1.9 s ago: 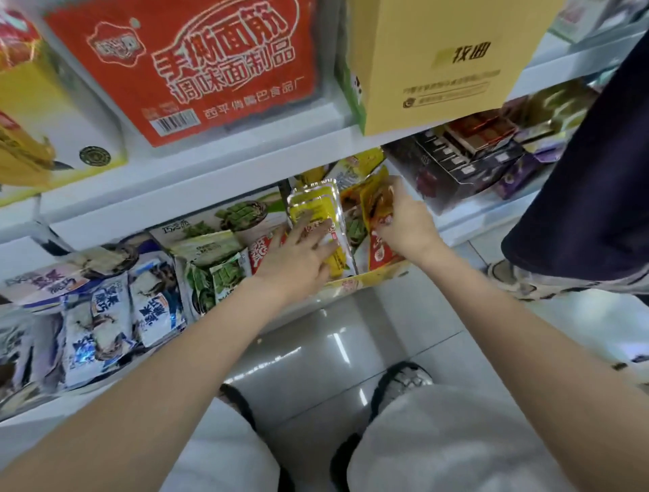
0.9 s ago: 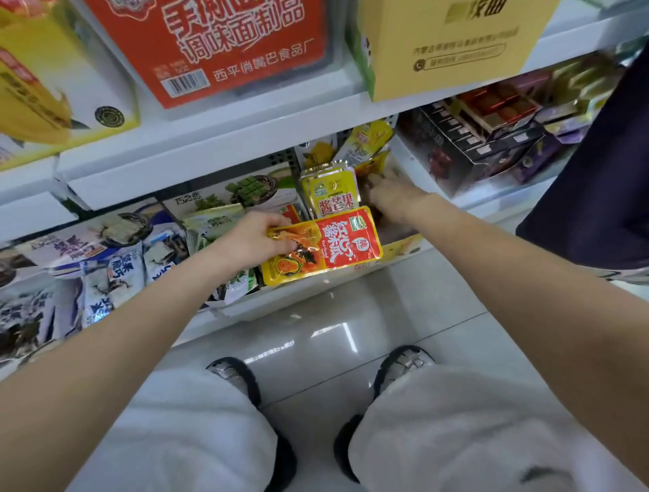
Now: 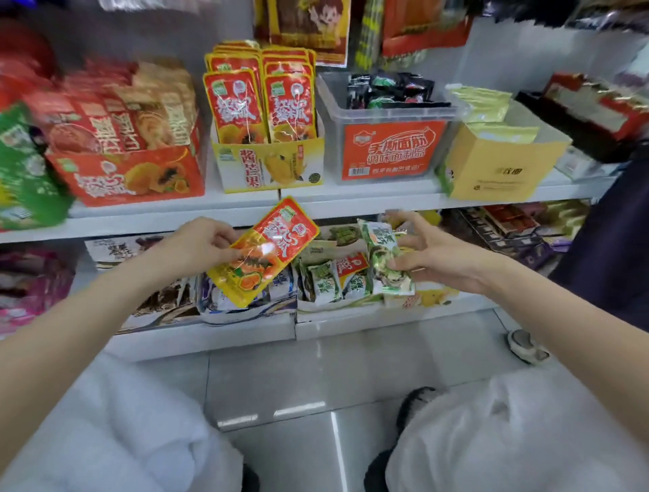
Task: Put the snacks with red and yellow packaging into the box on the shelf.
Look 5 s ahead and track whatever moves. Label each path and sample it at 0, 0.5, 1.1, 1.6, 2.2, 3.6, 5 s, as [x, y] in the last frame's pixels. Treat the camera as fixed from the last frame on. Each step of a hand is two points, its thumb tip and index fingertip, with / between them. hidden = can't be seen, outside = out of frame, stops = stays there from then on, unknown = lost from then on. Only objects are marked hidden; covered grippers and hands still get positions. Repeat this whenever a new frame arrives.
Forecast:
red and yellow papaya snack packet: [264, 252] [248, 269] [263, 288] [278, 291] [290, 269] [254, 173] [240, 115]
red and yellow papaya snack packet: [351, 270] [351, 270] [348, 266] [345, 266] [393, 243] [214, 184] hidden
small green and white snack packet: [386, 259] [358, 281] stops
left hand: [242, 256]/[241, 253] [215, 268]/[212, 263] [237, 280]/[236, 277] [255, 281]/[256, 278] [269, 267]/[265, 263] [204, 205]/[184, 191] [341, 248]/[355, 237]
right hand: [387, 269]/[378, 223] [352, 274]/[366, 255] [348, 279]/[350, 269] [350, 267]/[347, 258] [407, 241]/[400, 237] [209, 176]/[220, 147] [436, 232]/[428, 218]

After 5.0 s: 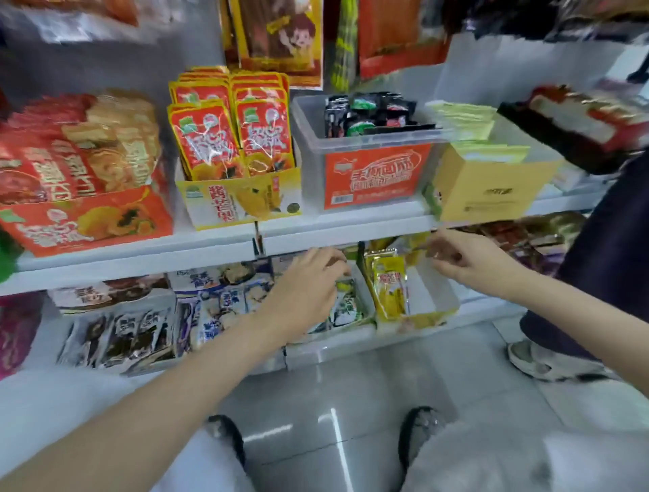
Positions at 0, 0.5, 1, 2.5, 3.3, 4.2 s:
yellow mango snack packet: [414, 241] [414, 241] [408, 246] [399, 297] [394, 304] [391, 263]
yellow mango snack packet: hidden [379, 245] [379, 245] [379, 245] [382, 248] [405, 262]
left hand: [329, 285]/[344, 272] [389, 299]/[387, 263] [387, 316]/[383, 275] [380, 283]/[368, 256] [362, 285]/[380, 255] [399, 276]/[408, 255]
right hand: [430, 262]/[420, 247] [423, 280]/[414, 255] [425, 269]/[428, 230] [399, 287]/[402, 256] [389, 324]/[409, 286] [411, 284]/[415, 264]

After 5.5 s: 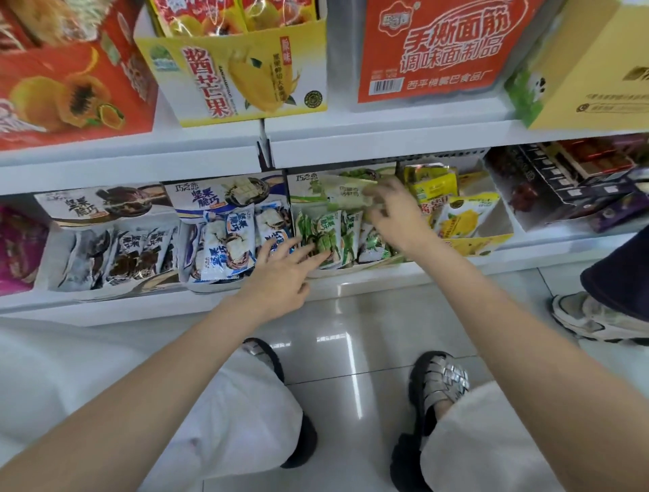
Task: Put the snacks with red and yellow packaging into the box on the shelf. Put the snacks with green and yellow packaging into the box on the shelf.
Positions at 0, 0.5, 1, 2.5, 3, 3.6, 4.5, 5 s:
green and yellow milk snack packet: [347, 193] [428, 230] [435, 243] [425, 253] [447, 265] [451, 250] [443, 259] [425, 269]
yellow mango snack packet: hidden hidden [354, 236] [448, 270] [541, 198] [485, 206] [479, 197] [479, 197]
left hand: [310, 277]/[329, 244] [338, 254]/[351, 231] [355, 228]/[341, 222] [415, 240]/[418, 218] [425, 256]/[421, 254] [429, 247]/[433, 242] [423, 255]/[420, 252] [350, 255]/[357, 248]
right hand: [370, 206]/[362, 188] [450, 226]/[449, 199] [445, 240]/[440, 217] [466, 240]/[466, 241] [573, 196]/[568, 188] [498, 209]/[498, 202] [498, 214]/[494, 194] [435, 251]/[436, 241]

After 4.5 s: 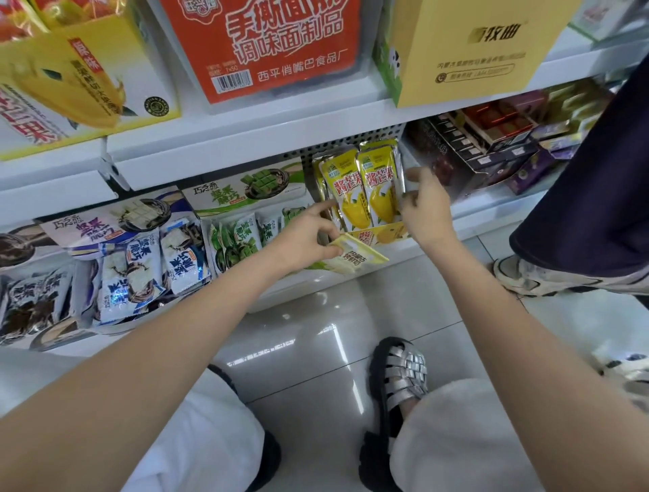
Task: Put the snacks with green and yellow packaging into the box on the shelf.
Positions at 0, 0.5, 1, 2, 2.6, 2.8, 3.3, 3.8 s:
green and yellow milk snack packet: [350, 255] [331, 269] [330, 255] outside outside outside outside outside
left hand: [341, 250]/[337, 248] [261, 265]/[271, 256] [258, 258]/[267, 231] outside outside outside outside outside
right hand: [410, 195]/[405, 175] [350, 245]/[347, 235] [362, 207]/[344, 203] outside outside outside outside outside

